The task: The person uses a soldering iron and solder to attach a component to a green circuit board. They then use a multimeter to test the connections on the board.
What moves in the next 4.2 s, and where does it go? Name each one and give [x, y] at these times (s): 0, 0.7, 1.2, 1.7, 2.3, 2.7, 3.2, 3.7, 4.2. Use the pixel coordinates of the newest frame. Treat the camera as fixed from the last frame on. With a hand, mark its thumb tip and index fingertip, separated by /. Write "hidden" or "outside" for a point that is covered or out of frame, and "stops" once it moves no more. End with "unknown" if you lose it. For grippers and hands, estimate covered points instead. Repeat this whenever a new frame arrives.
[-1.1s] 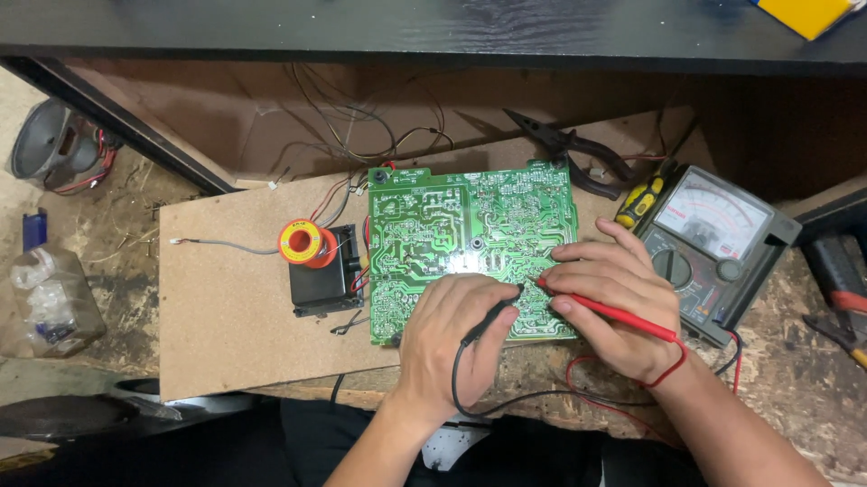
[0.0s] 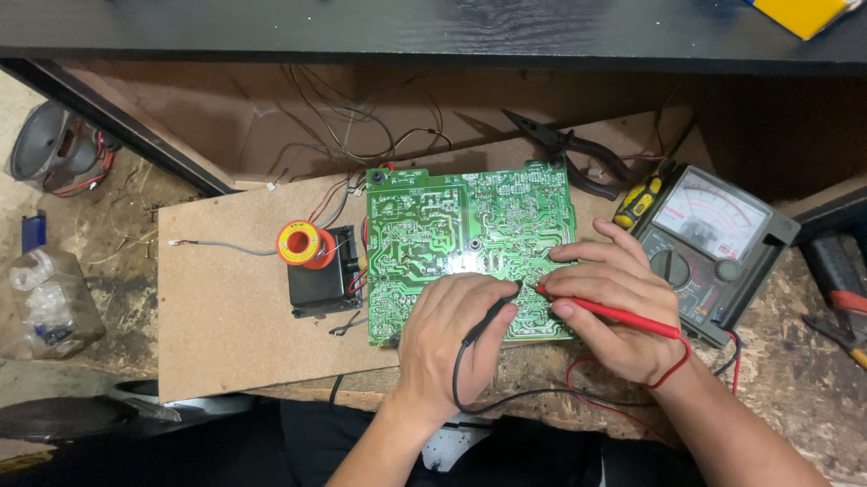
right hand: [555, 301]/[545, 297] [555, 299]/[546, 297] [556, 296]/[547, 292] [550, 296]/[545, 292] [555, 294]/[543, 278] [551, 296]/[541, 283] stops

